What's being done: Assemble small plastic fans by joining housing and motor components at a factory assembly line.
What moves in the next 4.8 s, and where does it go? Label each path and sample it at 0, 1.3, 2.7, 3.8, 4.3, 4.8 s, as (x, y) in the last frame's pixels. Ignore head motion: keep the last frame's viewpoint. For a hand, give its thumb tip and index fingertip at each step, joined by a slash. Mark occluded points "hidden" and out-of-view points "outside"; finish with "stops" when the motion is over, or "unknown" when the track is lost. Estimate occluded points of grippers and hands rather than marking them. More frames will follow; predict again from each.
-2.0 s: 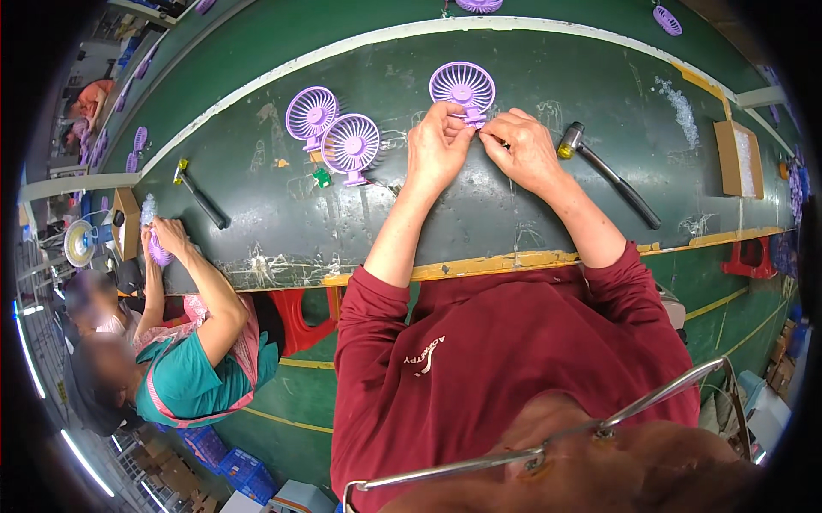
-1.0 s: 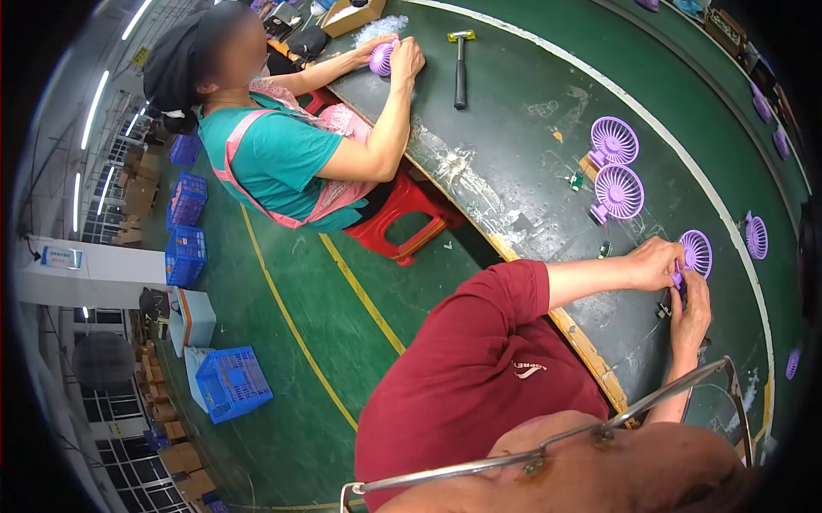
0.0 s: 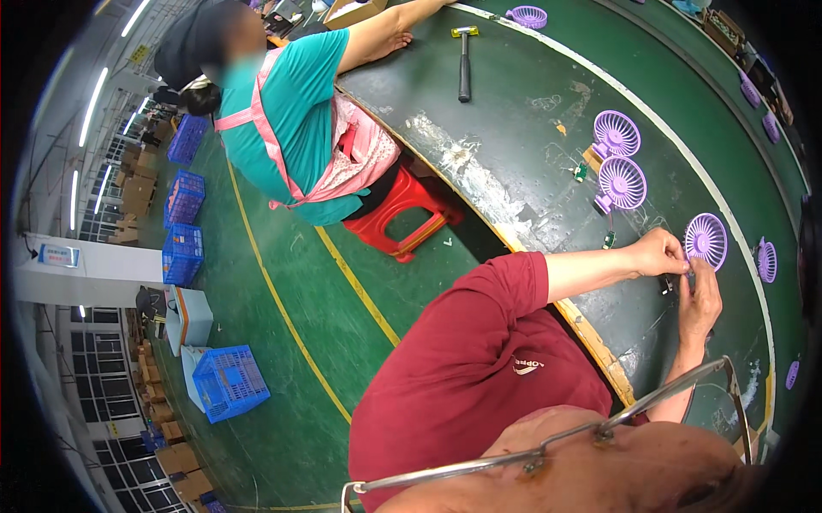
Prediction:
purple fan housing: (705, 242) (654, 232) (650, 243) (677, 283) stops
black mallet with yellow tip: (689, 381) (689, 381) (663, 371) stops
left hand: (681, 272)/(675, 269) (666, 266)/(666, 270) (659, 281)/(665, 282) (708, 311)/(714, 308) unknown
right hand: (686, 277)/(693, 258) (679, 290)/(683, 285) (652, 346)/(657, 336) (721, 326)/(723, 317) stops

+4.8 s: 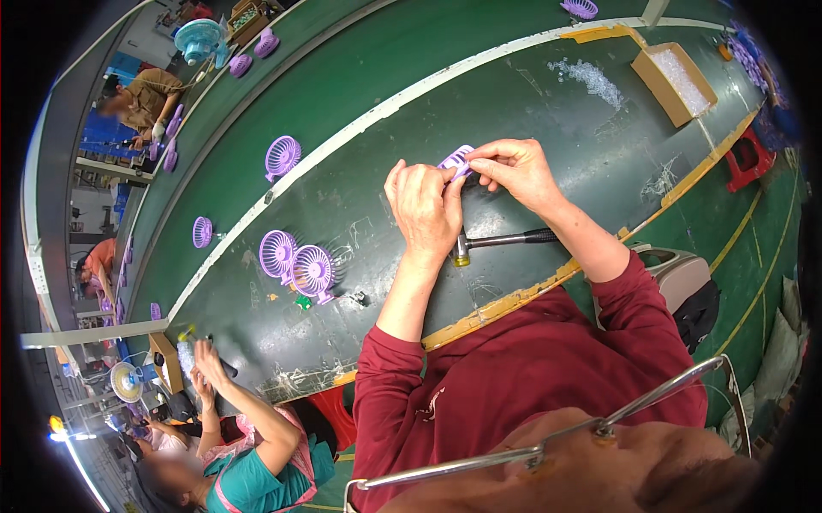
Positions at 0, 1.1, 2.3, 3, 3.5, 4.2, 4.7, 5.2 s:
purple fan housing: (457, 163) (459, 160) (467, 25) (467, 25) hidden hidden hidden hidden
purple fan housing: (202, 232) (202, 232) (230, 181) (266, 154) (414, 203) (374, 256) (355, 266) (347, 273)
black mallet with yellow tip: (507, 239) (507, 239) (550, 185) (555, 171) stops
right hand: (470, 162)/(463, 156) (467, 166)/(466, 161) (518, 199)/(498, 178) (516, 326)/(442, 299) (512, 354)/(505, 363) (426, 263)/(437, 251) (435, 255)/(443, 252) (447, 249)/(451, 247)

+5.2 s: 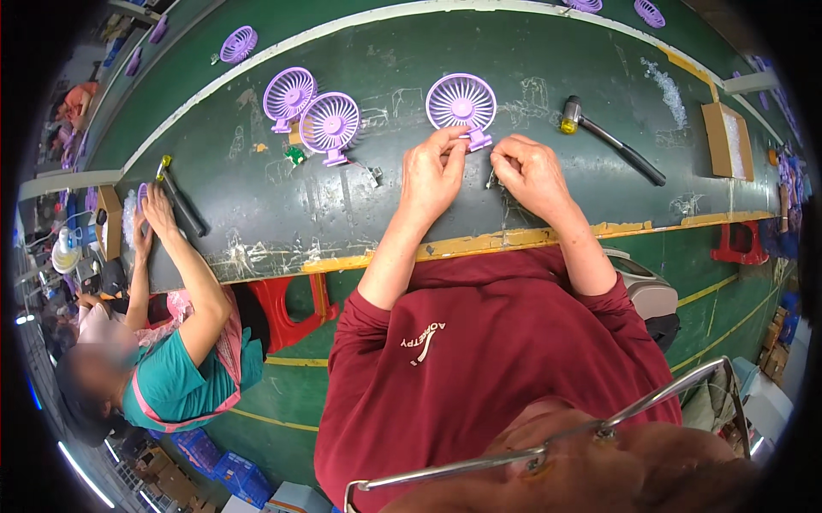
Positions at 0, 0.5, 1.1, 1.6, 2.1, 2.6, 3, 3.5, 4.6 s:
purple fan housing: (461, 106) (461, 108) (471, 112) (473, 113) (470, 113) (472, 112) (472, 113) (482, 110) (462, 107)
left hand: (459, 145)/(462, 128) (462, 153)/(460, 132) (474, 158)/(466, 136) (473, 165)/(465, 135) (460, 142)/(461, 123) (462, 142)/(462, 122) (462, 141)/(463, 122) (464, 145)/(459, 124) (467, 144)/(473, 152)
right hand: (494, 159)/(496, 159) (488, 165)/(491, 166) (490, 168)/(498, 158) (480, 159)/(474, 141) (479, 159)/(471, 138) (479, 160)/(471, 139) (481, 159)/(472, 138) (485, 157)/(482, 135) (499, 148)/(498, 144)

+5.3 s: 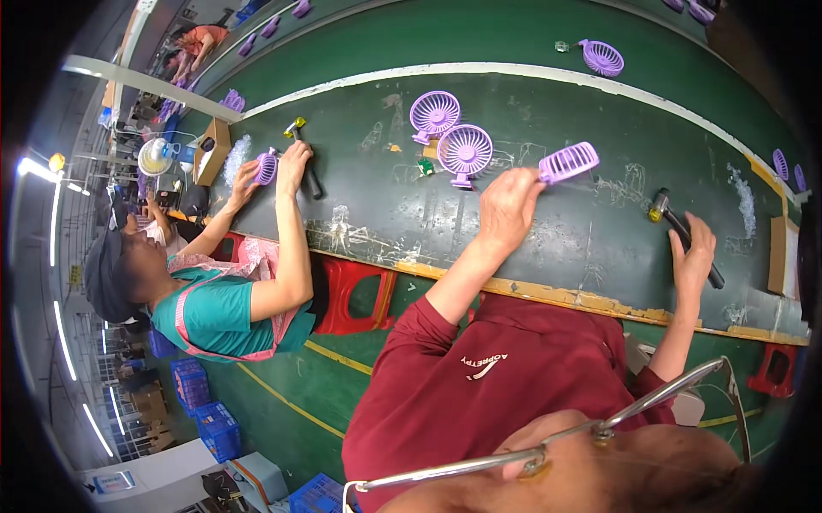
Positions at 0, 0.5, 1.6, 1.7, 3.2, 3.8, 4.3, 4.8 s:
purple fan housing: (566, 163) (587, 177) (635, 146) (640, 146) (743, 174) (727, 157) (645, 196) (644, 77)
black mallet with yellow tip: (685, 236) (638, 242) (658, 236) stops
left hand: (539, 185)/(534, 177) (558, 222)/(556, 212) (552, 132)/(553, 126) (554, 129)/(555, 123) unknown
right hand: (679, 230)/(686, 215) (631, 242)/(632, 233) (678, 223)/(679, 213) (687, 223)/(688, 213) (660, 185)/(656, 173) (653, 181)/(652, 174) (663, 181)/(660, 177) (648, 173)/(648, 148)

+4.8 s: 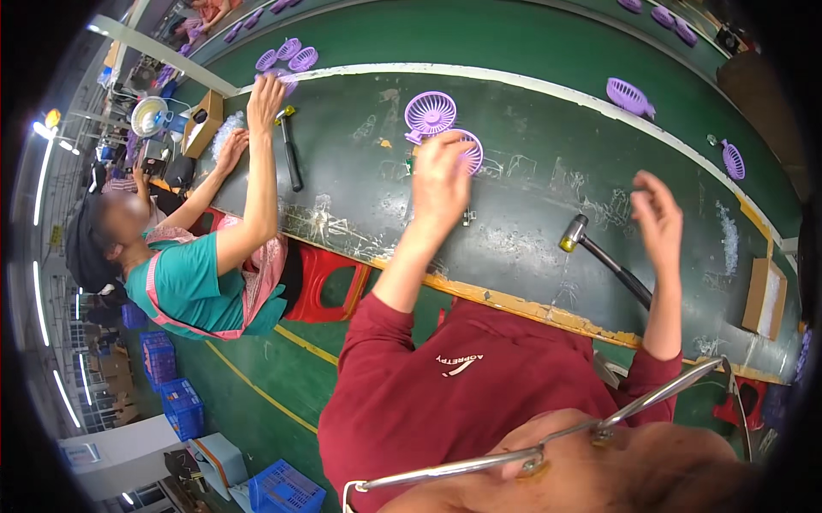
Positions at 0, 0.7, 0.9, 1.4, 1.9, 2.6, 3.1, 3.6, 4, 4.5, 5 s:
purple fan housing: (462, 153) (480, 178) (479, 180) (487, 181) (487, 183) (490, 184) (498, 188) (504, 191) (501, 178) (493, 168) (467, 165)
left hand: (464, 160)/(468, 145) (481, 229)/(481, 202) (492, 224)/(484, 199) (491, 221)/(484, 205) (491, 223)/(485, 206) (491, 224)/(487, 206) (495, 229)/(491, 209) (496, 234)/(490, 196) (485, 219)/(462, 187) (494, 210)/(498, 200) (476, 204)/(481, 194)
right hand: (632, 200)/(636, 176) (559, 244)/(565, 227) (509, 224)/(520, 216) (508, 225)/(513, 223) (505, 229)/(507, 227) (503, 236)/(505, 235) (510, 232)/(511, 213) (505, 236)/(501, 217) (504, 224)/(501, 206) (496, 226)/(482, 209) (414, 410)/(376, 409)

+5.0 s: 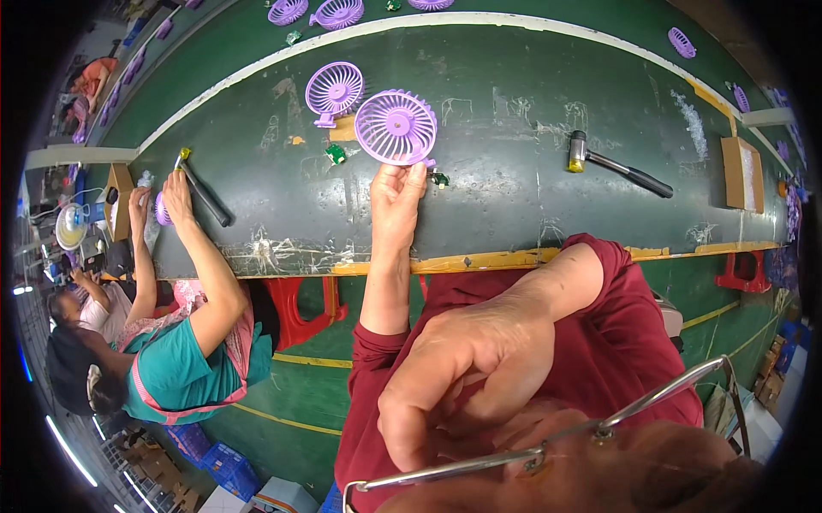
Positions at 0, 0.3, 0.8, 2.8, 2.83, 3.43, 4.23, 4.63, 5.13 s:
purple fan housing: (396, 127) (395, 125) (450, 63) (445, 79) (446, 80) (460, 81) (494, 131) (503, 115) (578, 112)
black mallet with yellow tip: (619, 168) (619, 168) (619, 168) (619, 168) (619, 168) (619, 168) (583, 168) (594, 200) (604, 204)
left hand: (421, 166)/(422, 153) (420, 162)/(420, 147) (466, 98)/(466, 89) (456, 113)/(464, 111) (456, 113)/(464, 111) (460, 118)/(467, 111) (484, 172)/(485, 168) (488, 152)/(493, 145) (557, 113)/(559, 104)
right hand: (455, 454)/(417, 479) (451, 452)/(424, 469) (390, 257)/(380, 263) (485, 116)/(481, 107) (485, 117)/(481, 108) (539, 137)/(539, 119) (553, 164)/(548, 145) (555, 189)/(552, 173) (671, 155)/(676, 148)

